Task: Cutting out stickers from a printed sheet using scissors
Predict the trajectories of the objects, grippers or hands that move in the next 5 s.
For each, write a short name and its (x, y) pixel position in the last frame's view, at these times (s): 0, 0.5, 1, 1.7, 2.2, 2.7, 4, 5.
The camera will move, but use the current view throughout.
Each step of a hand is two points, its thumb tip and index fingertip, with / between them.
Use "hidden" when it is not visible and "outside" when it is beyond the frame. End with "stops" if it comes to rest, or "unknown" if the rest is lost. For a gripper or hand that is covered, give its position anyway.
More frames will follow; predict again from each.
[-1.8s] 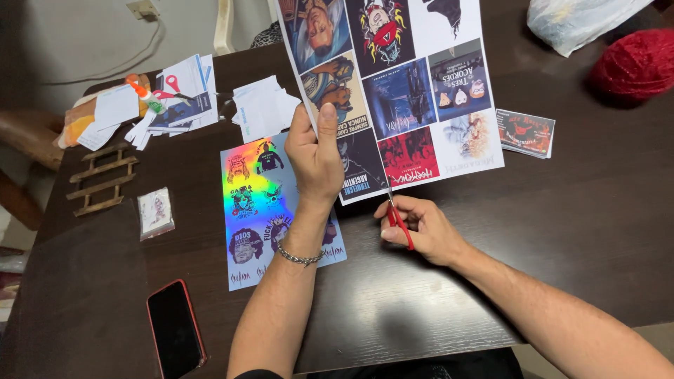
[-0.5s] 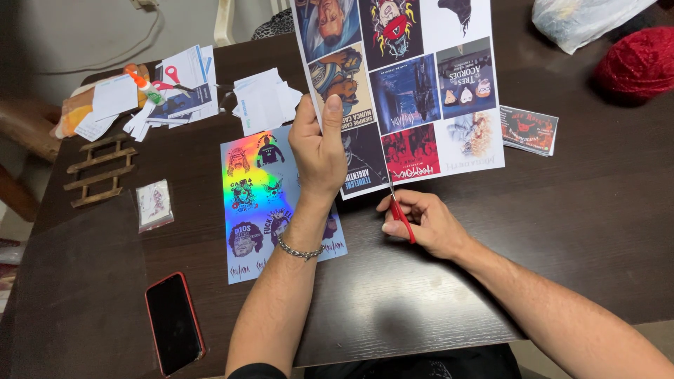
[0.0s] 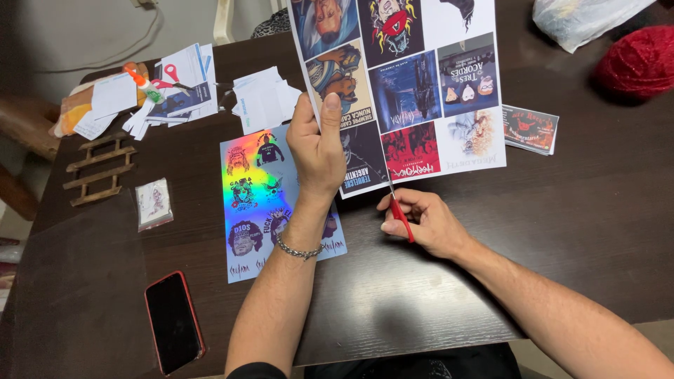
white printed sticker sheet: (400, 63) (402, 64) (403, 64) (399, 64) (400, 62) (409, 65) (428, 71) (431, 72)
red-handled scissors: (396, 206) (396, 206) (395, 205) (395, 204) (395, 204) (398, 205) (408, 205) (413, 205)
left hand: (328, 93)/(340, 112) (327, 94)/(339, 110) (327, 94)/(340, 110) (325, 93)/(338, 109) (324, 96)/(336, 113) (333, 94)/(346, 109) (350, 98)/(366, 104) (358, 104)/(369, 110)
right hand: (383, 228)/(380, 213) (382, 229)/(379, 211) (382, 228)/(379, 210) (382, 226)/(380, 212) (379, 227)/(379, 215) (382, 228)/(380, 214) (390, 220)/(393, 217) (394, 215)/(398, 216)

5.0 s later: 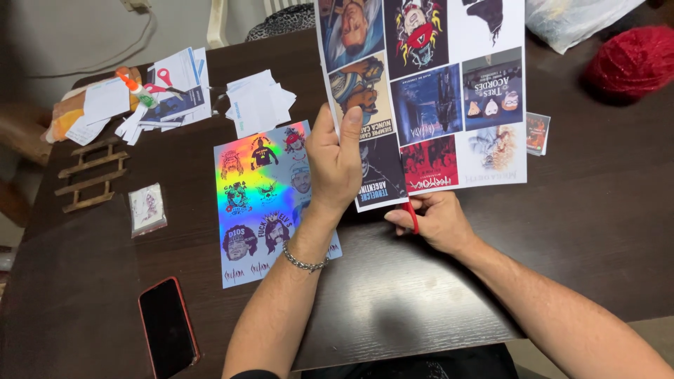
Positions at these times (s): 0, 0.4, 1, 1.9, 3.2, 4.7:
white printed sticker sheet: (423, 76) (419, 74) (409, 73) (434, 82) (445, 87) (342, 137)
red-handled scissors: (409, 207) (408, 206) (398, 204) (436, 205) (439, 213) (533, 152)
left hand: (351, 108)/(362, 114) (344, 106)/(357, 111) (333, 107)/(340, 129) (367, 105)/(372, 144) (371, 112)/(383, 130) (300, 174)/(289, 154)
right hand: (389, 217)/(394, 218) (384, 216)/(390, 220) (395, 231)/(378, 214) (456, 214)/(417, 220) (434, 244)/(411, 217) (515, 174)/(494, 152)

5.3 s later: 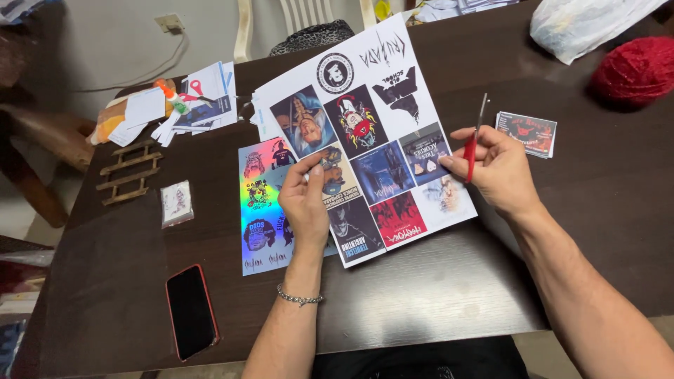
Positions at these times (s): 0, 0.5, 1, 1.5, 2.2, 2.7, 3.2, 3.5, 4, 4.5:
white printed sticker sheet: (369, 151) (386, 152) (381, 177) (379, 189) (398, 158) (417, 188) (430, 205) (427, 206) (421, 195) (407, 179)
red-handled scissors: (473, 141) (483, 142) (479, 146) (467, 153) (491, 142) (493, 144) (493, 149) (492, 150) (484, 148) (454, 254)
left hand: (316, 167)/(315, 155) (320, 172)/(296, 150) (311, 162)/(322, 179) (285, 166)/(302, 185) (352, 173)/(362, 174) (343, 172)/(361, 170) (370, 216)/(356, 144) (369, 205)/(369, 159) (386, 239)/(375, 160) (377, 210)/(366, 156)
right hand: (443, 163)/(454, 135) (450, 158)/(460, 141) (446, 166)/(455, 146) (444, 177)/(448, 161) (457, 157)/(461, 142) (469, 147)/(453, 140) (468, 153)/(437, 154) (473, 158)/(445, 155) (458, 148)/(449, 150) (455, 281)/(438, 274)

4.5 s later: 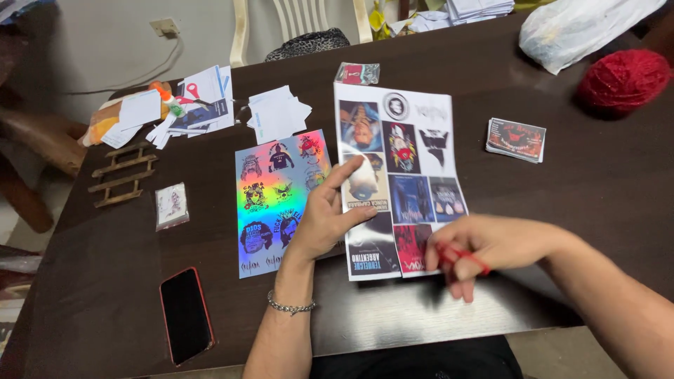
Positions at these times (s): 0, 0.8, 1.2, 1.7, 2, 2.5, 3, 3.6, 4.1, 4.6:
white printed sticker sheet: (404, 181) (382, 166) (385, 168) (371, 133) (372, 115) (390, 113) (401, 115) stops
red-handled scissors: (451, 255) (427, 242) (413, 239) (402, 243) (399, 220) (401, 219) (404, 223) (404, 229) stops
left hand: (375, 211)/(364, 159) (376, 211)/(338, 145) (385, 215)/(346, 151) (367, 201)/(338, 144) (355, 187)/(326, 125) (368, 185)/(349, 119) (376, 196)/(360, 127) (375, 199)/(352, 125) stops
right hand: (452, 280)/(435, 274) (453, 242)/(423, 275) (422, 247)/(411, 266) (387, 276)/(386, 255) (387, 246)/(379, 232) (373, 240)/(370, 219) (376, 232)/(379, 222) (383, 237)/(395, 232) (377, 238)/(390, 236) (377, 238)/(389, 236)

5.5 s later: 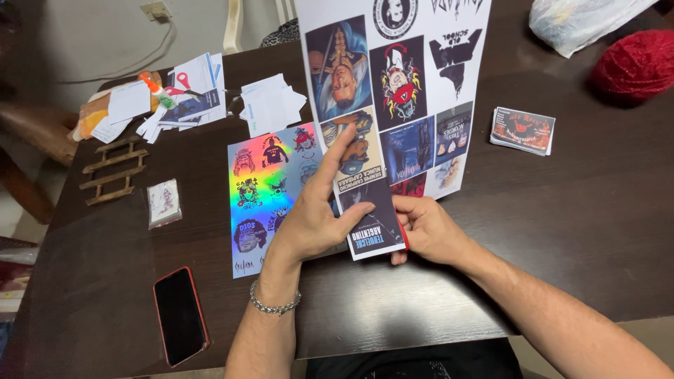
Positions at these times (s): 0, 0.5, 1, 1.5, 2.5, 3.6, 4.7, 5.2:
white printed sticker sheet: (400, 124) (405, 127) (410, 131) (416, 134) (434, 127) (443, 135) (453, 143) (460, 147)
red-handled scissors: (402, 230) (402, 228) (404, 227) (406, 225) (416, 219) (419, 219) (427, 220) (431, 216)
left hand: (370, 207)/(348, 127) (371, 208)/(351, 128) (376, 211)/(357, 130) (381, 207)/(365, 137) (383, 153)/(379, 91) (393, 161)/(392, 98) (403, 172)/(407, 110) (409, 178)/(416, 118)
right hand: (375, 238)/(378, 234) (374, 235)/(378, 230) (370, 231)/(379, 225) (374, 227)/(383, 220) (388, 216)/(391, 215) (392, 214)/(402, 218) (396, 214)/(395, 198) (399, 211)/(400, 196)

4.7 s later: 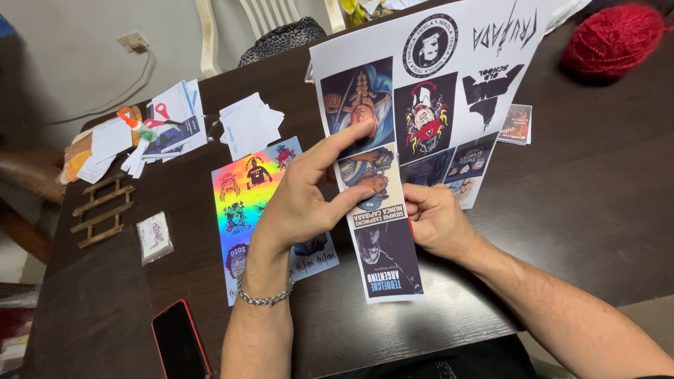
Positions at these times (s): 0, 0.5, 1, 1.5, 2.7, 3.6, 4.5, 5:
white printed sticker sheet: (419, 153) (427, 156) (429, 159) (399, 171) (394, 172) stops
red-handled scissors: (411, 226) (415, 223) (415, 218) (399, 219) stops
left hand: (374, 186)/(369, 125) (381, 192)/(379, 132) (385, 198)/(382, 135) (349, 167)/(335, 107) (345, 167)/(331, 102) (348, 172)/(334, 108) stops
right hand: (379, 224)/(377, 208) (382, 221)/(381, 205) (383, 217)/(386, 206) (375, 227)/(379, 224) (369, 218)/(366, 209) (367, 212)/(360, 195) stops

